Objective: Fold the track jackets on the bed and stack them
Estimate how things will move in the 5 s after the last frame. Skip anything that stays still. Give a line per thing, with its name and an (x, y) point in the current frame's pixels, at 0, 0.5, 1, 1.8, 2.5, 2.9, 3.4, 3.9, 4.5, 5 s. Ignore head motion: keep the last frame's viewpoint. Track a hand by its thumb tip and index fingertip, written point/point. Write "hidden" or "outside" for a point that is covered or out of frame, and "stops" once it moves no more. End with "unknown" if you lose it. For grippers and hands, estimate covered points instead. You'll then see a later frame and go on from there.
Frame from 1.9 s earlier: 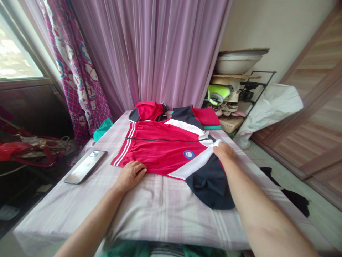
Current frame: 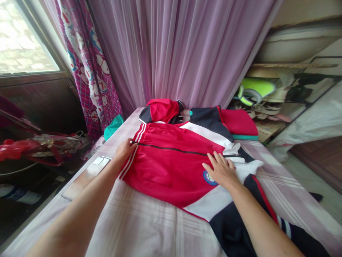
left hand: (136, 144)/(133, 141) (148, 152)/(148, 145) (154, 156)/(152, 148) (155, 159)/(152, 149) stops
right hand: (205, 164)/(208, 153) (208, 161)/(212, 152) (171, 152)/(170, 145) (173, 151)/(172, 144) (175, 143)/(173, 141) (170, 127)/(170, 127) (182, 129)/(180, 130) (181, 122)/(180, 122) (162, 129)/(163, 124) (167, 144)/(166, 137)

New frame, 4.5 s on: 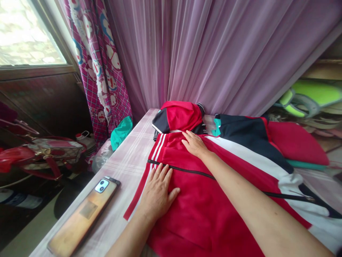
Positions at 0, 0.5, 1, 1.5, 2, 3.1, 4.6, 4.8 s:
red, white and navy track jacket with blue badge: (206, 186) (207, 194) (208, 187) (211, 189) (212, 187) (220, 194) (211, 186) (213, 187)
left hand: (179, 188)/(173, 169) (180, 188)/(174, 169) (177, 183)/(173, 169) (163, 173)/(165, 163) (166, 177)/(166, 165) stops
right hand: (183, 141)/(182, 133) (191, 164)/(189, 153) (230, 188)/(228, 174) (231, 187)/(229, 174) (239, 186)/(239, 173) (246, 195)/(235, 197) (246, 186)/(248, 173) (248, 185)/(249, 172)

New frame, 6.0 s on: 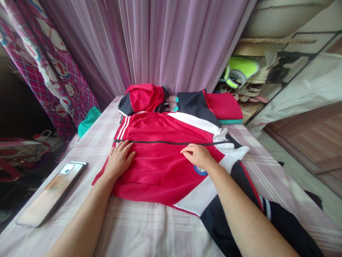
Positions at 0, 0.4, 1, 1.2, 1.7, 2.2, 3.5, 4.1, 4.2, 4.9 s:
left hand: (133, 151)/(133, 144) (133, 152)/(133, 144) (133, 152)/(133, 144) (134, 152)/(133, 144) (134, 152)/(133, 144) (134, 152)/(133, 144) (117, 148)/(117, 144) (147, 156)/(144, 146) (147, 156)/(144, 146) (160, 188)/(163, 182)
right hand: (185, 151)/(180, 153) (191, 148)/(186, 148) (195, 146)/(191, 148) (197, 147)/(193, 150) (194, 147)/(189, 142) (196, 145)/(191, 145) (199, 142)/(204, 136) (171, 155)/(171, 142) (167, 160)/(168, 147) (207, 183)/(204, 183)

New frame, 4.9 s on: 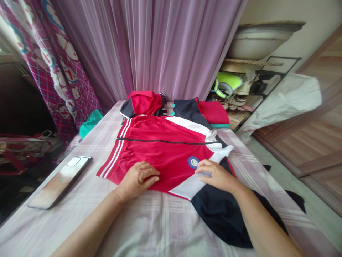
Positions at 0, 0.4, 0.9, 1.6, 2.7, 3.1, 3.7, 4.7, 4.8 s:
left hand: (157, 176)/(160, 173) (168, 187)/(167, 188) (167, 188)/(169, 186) (178, 195)/(177, 193) (179, 198)/(179, 198) (176, 200)/(177, 202) (177, 198)/(177, 201) (132, 160)/(132, 151) (132, 160)/(132, 151)
right hand: (198, 175)/(196, 175) (199, 172)/(198, 176) (199, 161)/(198, 165) (207, 175)/(207, 180) (203, 168)/(201, 170) (180, 154)/(179, 144) (172, 148)/(172, 137) (170, 178)/(172, 181) (170, 183)/(174, 187)

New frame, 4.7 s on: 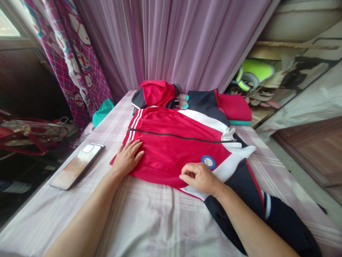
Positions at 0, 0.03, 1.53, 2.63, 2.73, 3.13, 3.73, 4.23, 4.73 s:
red, white and navy track jacket with blue badge: (181, 146) (181, 146) (182, 157) (181, 155) (180, 155) (179, 154) (179, 151) (181, 148) (181, 149)
left hand: (142, 151)/(142, 143) (142, 151)/(142, 143) (134, 172)/(138, 170) (145, 167)/(146, 159) (158, 172)/(155, 156) (163, 176)/(159, 156) (163, 175)/(159, 156) (160, 173)/(158, 157) (159, 172)/(159, 157)
right hand: (181, 174)/(184, 177) (181, 179)/(185, 184) (191, 198)/(189, 202) (189, 178)/(192, 159) (188, 182)/(192, 160) (183, 167)/(186, 149) (206, 149)/(210, 140) (208, 151)/(211, 143) (209, 151)/(211, 143)

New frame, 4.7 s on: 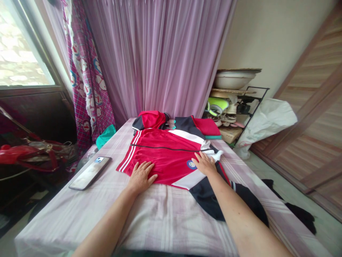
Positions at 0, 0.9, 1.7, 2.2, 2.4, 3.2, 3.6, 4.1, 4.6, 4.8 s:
left hand: (156, 175)/(155, 165) (157, 174)/(155, 165) (156, 174)/(155, 165) (156, 174)/(155, 165) (156, 174)/(155, 165) (157, 175)/(156, 165) (131, 161)/(132, 157) (128, 162)/(122, 165) (123, 166)/(119, 163) (129, 158)/(124, 157)
right hand: (193, 158)/(195, 153) (193, 158)/(195, 153) (194, 159)/(196, 154) (205, 157)/(204, 153) (216, 155)/(223, 156) (201, 151)/(203, 143) (207, 157)/(208, 153) (217, 156)/(220, 159) (217, 155)/(222, 156) (217, 155)/(223, 154)

